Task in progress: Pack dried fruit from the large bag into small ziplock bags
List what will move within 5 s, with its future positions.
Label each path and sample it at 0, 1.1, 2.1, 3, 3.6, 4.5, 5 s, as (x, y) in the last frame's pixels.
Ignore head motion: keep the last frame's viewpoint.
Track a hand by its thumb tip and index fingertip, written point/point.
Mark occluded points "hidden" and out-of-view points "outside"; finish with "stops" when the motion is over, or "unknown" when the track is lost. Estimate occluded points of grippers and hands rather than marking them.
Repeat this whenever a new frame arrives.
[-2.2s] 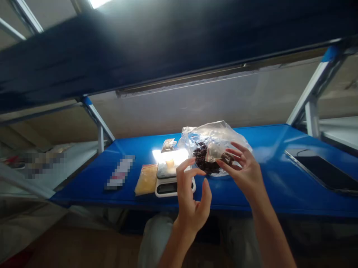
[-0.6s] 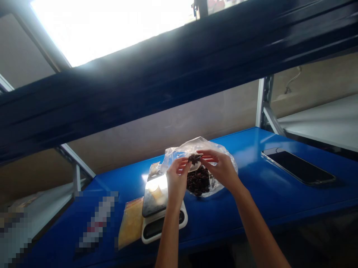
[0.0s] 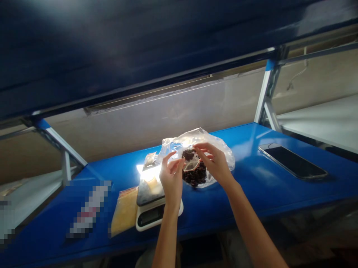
small clear ziplock bag: (190, 159) (191, 158) (168, 152) (176, 181) (175, 182) (186, 187) (187, 193)
left hand: (184, 158)/(177, 154) (181, 157)/(181, 157) (172, 158)/(174, 155) (160, 168)/(162, 172) (161, 173)/(163, 172) (172, 174)/(175, 176) (172, 175)/(173, 182)
right hand: (196, 149)/(192, 147) (200, 147)/(198, 148) (192, 162)/(188, 156) (183, 164)/(183, 167) (183, 161)/(182, 169) (181, 170)/(182, 173) (182, 171)/(183, 174)

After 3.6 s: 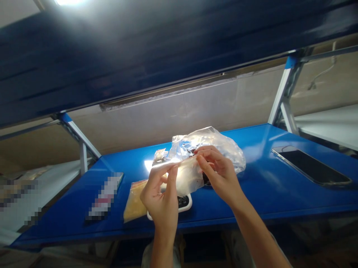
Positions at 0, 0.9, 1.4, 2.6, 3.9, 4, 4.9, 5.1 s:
small clear ziplock bag: (187, 176) (198, 182) (200, 187) (183, 182) (192, 187) (194, 189) (202, 190) (170, 182)
left hand: (174, 167)/(176, 166) (185, 168)/(187, 171) (185, 169)/(186, 176) (183, 172)/(185, 176) (180, 169)/(188, 172) (186, 170)/(190, 173) (192, 167)/(195, 171) (166, 164)/(163, 163)
right hand: (195, 157)/(194, 165) (193, 165)/(195, 168) (194, 166)/(196, 169) (188, 172)/(193, 182) (198, 162)/(198, 177) (197, 165)/(202, 178) (194, 168)/(194, 171) (198, 165)/(196, 165)

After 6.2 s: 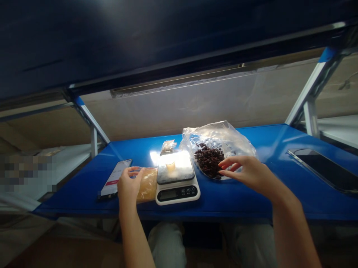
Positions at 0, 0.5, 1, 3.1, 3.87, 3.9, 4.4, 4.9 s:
small clear ziplock bag: (168, 147) (168, 147) (168, 147) (140, 129) (299, 215) (302, 216) (246, 187) (220, 164)
left hand: (143, 169)/(138, 170) (142, 169)/(136, 171) (144, 159)/(140, 159) (155, 136)/(147, 128) (273, 225)/(299, 193) (278, 226)/(311, 195) (254, 221)/(271, 194) (234, 203)/(244, 192)
right hand: (221, 171)/(219, 169) (222, 171)/(220, 169) (221, 171)/(219, 167) (246, 160)/(241, 160) (269, 167)/(246, 171) (275, 169)/(251, 174) (235, 173)/(236, 177) (223, 157)/(222, 168)

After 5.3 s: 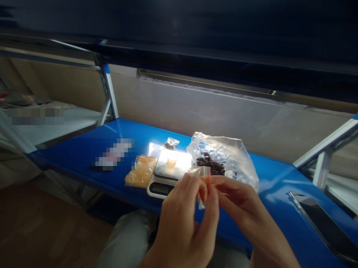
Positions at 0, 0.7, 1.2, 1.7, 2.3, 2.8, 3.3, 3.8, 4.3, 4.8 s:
small clear ziplock bag: (200, 181) (200, 196) (205, 204) (202, 186) (207, 179) (208, 185) (210, 188) (212, 189) (187, 185) (203, 187)
left hand: (209, 190)/(210, 206) (203, 184)/(202, 199) (196, 188)/(197, 195) (201, 189)/(204, 203) (209, 185)/(213, 196) (206, 187)/(208, 197) (206, 192)/(206, 203) (203, 200)/(201, 209) (180, 181)/(178, 198) (200, 185)/(205, 197)
right hand: (209, 190)/(197, 183) (194, 200)/(199, 198) (204, 200)/(197, 192) (207, 197)/(203, 192) (213, 186)/(212, 173) (213, 187)/(215, 169) (217, 187)/(217, 174) (226, 182)/(225, 169) (201, 178)/(198, 181) (198, 169)/(187, 182)

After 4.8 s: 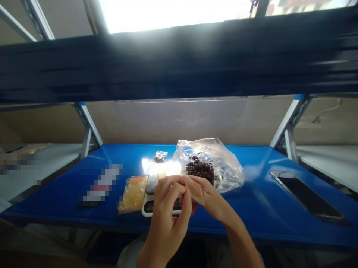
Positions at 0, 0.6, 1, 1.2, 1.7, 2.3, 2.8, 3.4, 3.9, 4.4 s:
small clear ziplock bag: (189, 194) (213, 168) (208, 165) (207, 164) (204, 165) (207, 166) (207, 166) (208, 164) (204, 160) (205, 157)
left hand: (185, 192)/(191, 203) (196, 178)/(200, 180) (202, 157)/(199, 151) (199, 155)/(199, 157) (196, 157)/(198, 157) (200, 158)/(201, 160) (202, 160)/(203, 160) (199, 161)/(200, 162) (197, 159)/(196, 159) (198, 164)/(202, 163)
right hand: (181, 178)/(175, 192) (212, 160)/(216, 155) (213, 159)/(214, 155) (211, 161)/(214, 155) (214, 158)/(212, 159) (218, 159)/(215, 159) (216, 159)/(213, 159) (219, 158)/(217, 156) (209, 165)/(209, 166) (213, 160)/(212, 161)

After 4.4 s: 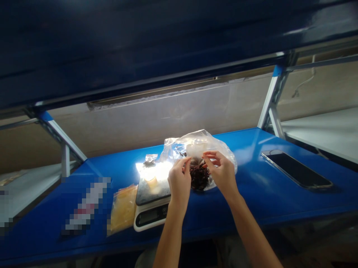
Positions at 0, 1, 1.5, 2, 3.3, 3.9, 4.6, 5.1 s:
small clear ziplock bag: (195, 153) (199, 150) (200, 149) (213, 156) (200, 184) (196, 182) (190, 182) (179, 186)
left hand: (188, 161)/(193, 159) (186, 158)/(187, 159) (191, 159)/(188, 155) (198, 164)/(206, 159) (183, 173)/(189, 178) (181, 171)/(187, 174) (177, 171)/(180, 171) (170, 171)/(173, 174)
right hand: (203, 154)/(203, 155) (205, 151)/(207, 153) (208, 152)/(209, 151) (221, 152)/(226, 152) (201, 165)/(200, 169) (200, 162)/(197, 165) (193, 163)/(192, 168) (183, 171)/(183, 176)

